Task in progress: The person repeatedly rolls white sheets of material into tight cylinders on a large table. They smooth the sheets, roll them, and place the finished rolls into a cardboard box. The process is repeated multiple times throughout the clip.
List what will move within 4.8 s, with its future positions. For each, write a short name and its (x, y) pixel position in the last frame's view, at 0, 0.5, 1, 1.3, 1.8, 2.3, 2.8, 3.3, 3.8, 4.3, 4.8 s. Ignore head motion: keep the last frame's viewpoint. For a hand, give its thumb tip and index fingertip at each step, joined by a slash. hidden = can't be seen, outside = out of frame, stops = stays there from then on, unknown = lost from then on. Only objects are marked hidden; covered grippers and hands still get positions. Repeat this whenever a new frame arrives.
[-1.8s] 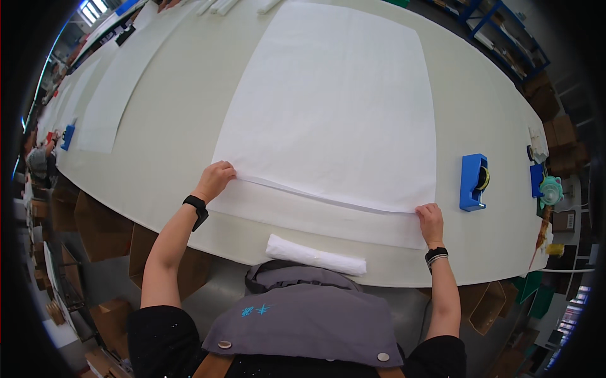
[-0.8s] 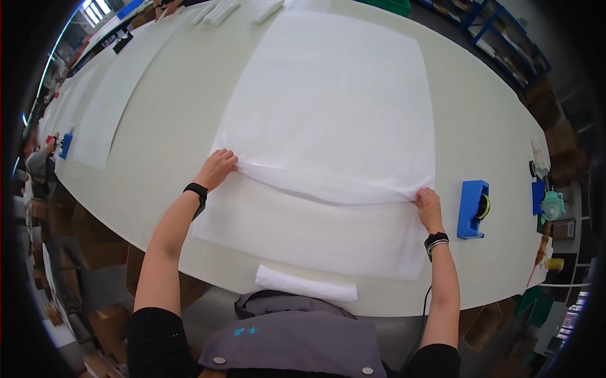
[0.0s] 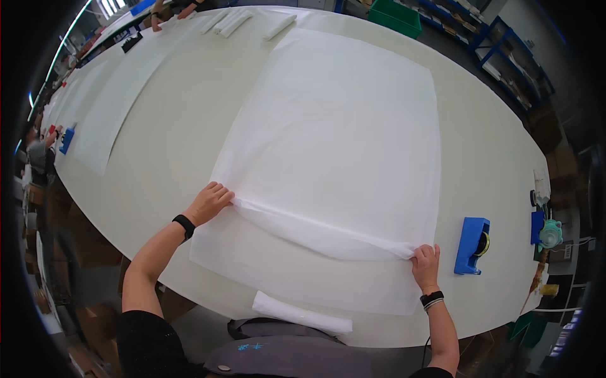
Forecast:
thin white sheet: (333, 165) (331, 155) (329, 161) (337, 140) (336, 136) (326, 189) (320, 194) (317, 196) (314, 194) (315, 200) (313, 200)
left hand: (230, 203)/(230, 197) (232, 180)/(230, 176) (229, 188)/(225, 181) (241, 160)/(238, 151) (238, 157)/(236, 146) (222, 200)/(225, 189) (215, 204)/(218, 197) (219, 201)/(215, 189) (223, 223)/(231, 204) (220, 199)/(215, 201) (314, 239)/(323, 201)
right hand: (414, 258)/(414, 254) (412, 223)/(413, 223) (417, 230)/(415, 217) (420, 207)/(420, 196) (421, 202)/(419, 193) (415, 243)/(412, 237) (417, 239)/(410, 228) (410, 244)/(411, 236) (400, 247)/(399, 233) (409, 237)/(414, 240) (409, 236)/(412, 238)

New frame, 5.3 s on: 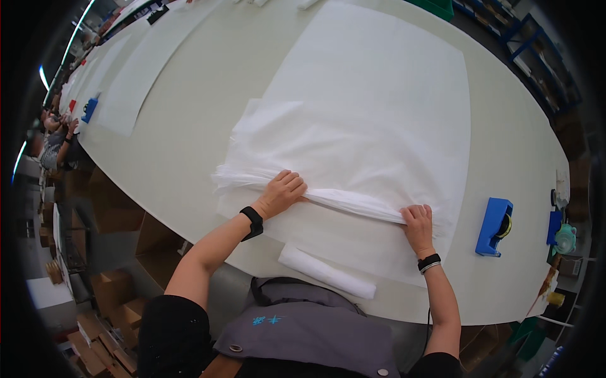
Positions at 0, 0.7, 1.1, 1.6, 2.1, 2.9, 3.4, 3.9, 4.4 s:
thin white sheet: (339, 175) (342, 169) (342, 168) (347, 172) (346, 175) (340, 183) (336, 182) (343, 195) (342, 207)
left hand: (306, 198)/(304, 187) (258, 182)/(260, 169) (256, 161)/(248, 162) (253, 157)/(252, 156) (250, 182)/(252, 167) (251, 162)/(246, 173) (305, 196)/(304, 177) (264, 183)/(269, 190) (273, 189)/(275, 186)
right hand: (405, 222)/(402, 210) (430, 207)/(435, 213) (436, 201)/(439, 210) (435, 200)/(441, 206) (423, 220)/(431, 207) (443, 208)/(448, 220) (429, 200)/(436, 192) (321, 206)/(325, 185) (321, 196)/(337, 178)

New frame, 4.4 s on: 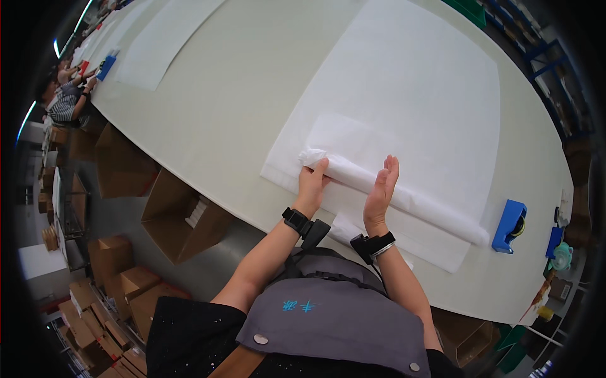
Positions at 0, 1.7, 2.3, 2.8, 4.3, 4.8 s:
thin white sheet: (394, 184) (414, 230) stops
left hand: (324, 158)/(322, 155) (390, 238)/(406, 228) (396, 246)/(405, 227) (395, 267)/(407, 231) (390, 249)/(396, 227) (389, 244)/(393, 222)
right hand: (382, 169)/(393, 156) (411, 247)/(420, 229) (414, 251)/(428, 234) (412, 250)/(422, 235) (428, 261)/(439, 249) (444, 247)/(456, 230)

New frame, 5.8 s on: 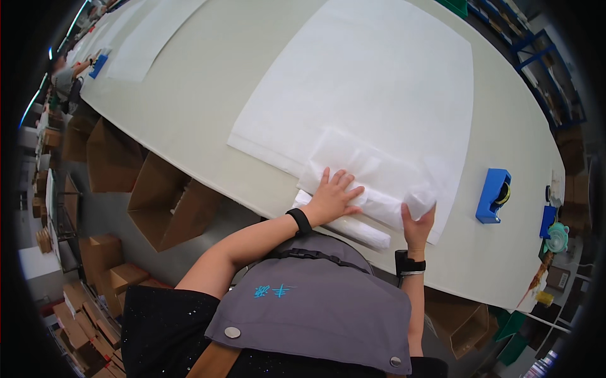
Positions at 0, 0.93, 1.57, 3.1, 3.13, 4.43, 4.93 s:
thin white sheet: (371, 191) (359, 180) (359, 180) (356, 181) (356, 181) (363, 179) (362, 180)
left hand: (360, 211)/(362, 189) (347, 209)/(345, 187) (349, 206)/(369, 182) (356, 202)/(359, 190) (356, 201)/(360, 189) (351, 195)/(356, 181) (351, 189)/(355, 180)
right hand: (404, 208)/(422, 194) (356, 198)/(360, 174) (347, 198)/(351, 177) (357, 206)/(363, 189) (357, 205)/(363, 190) (359, 196)/(360, 184) (399, 200)/(396, 199)

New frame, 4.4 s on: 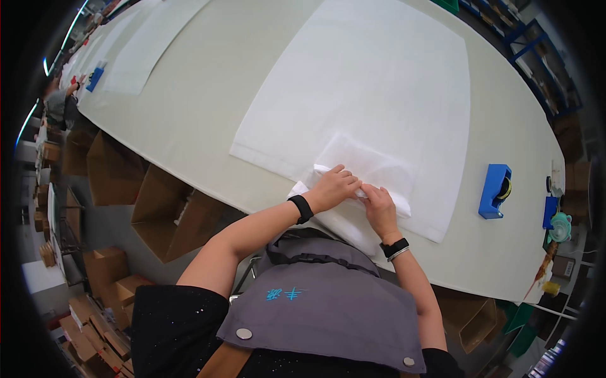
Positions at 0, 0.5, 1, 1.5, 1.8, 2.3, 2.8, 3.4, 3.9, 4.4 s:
left hand: (353, 198)/(358, 184) (353, 193)/(356, 184) (354, 186)/(352, 182) (328, 161)/(323, 165) (365, 195)/(368, 170) (361, 196)/(365, 169) (352, 190)/(355, 166) (335, 153)/(342, 147) (349, 159)/(357, 153) (335, 153)/(338, 146)
right hand: (362, 199)/(362, 187) (401, 201)/(398, 200) (361, 189)/(361, 181) (364, 178)/(363, 178) (369, 178)/(367, 174) (393, 200)/(394, 186) (368, 193)/(370, 182) stops

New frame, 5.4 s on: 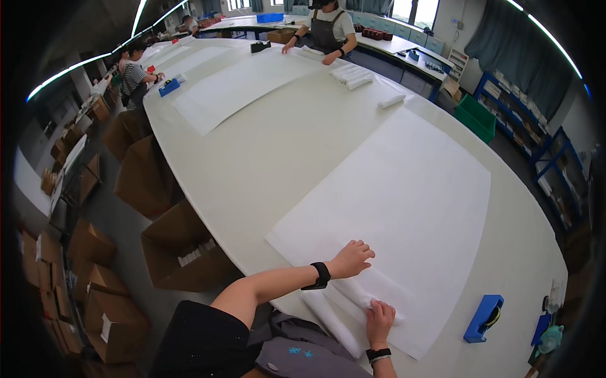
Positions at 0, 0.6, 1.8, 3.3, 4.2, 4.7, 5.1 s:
left hand: (367, 265)/(371, 258) (361, 305)/(369, 297) (369, 294)/(371, 289) (323, 238)/(335, 235) (321, 259)/(326, 255) (334, 274)/(328, 269) (330, 262)/(328, 269)
right hand: (368, 310)/(372, 303) (368, 309)/(371, 302) (376, 296)/(378, 290) (371, 296)/(374, 290) (382, 321)/(388, 305) (372, 318)/(381, 306) (368, 318)/(377, 305)

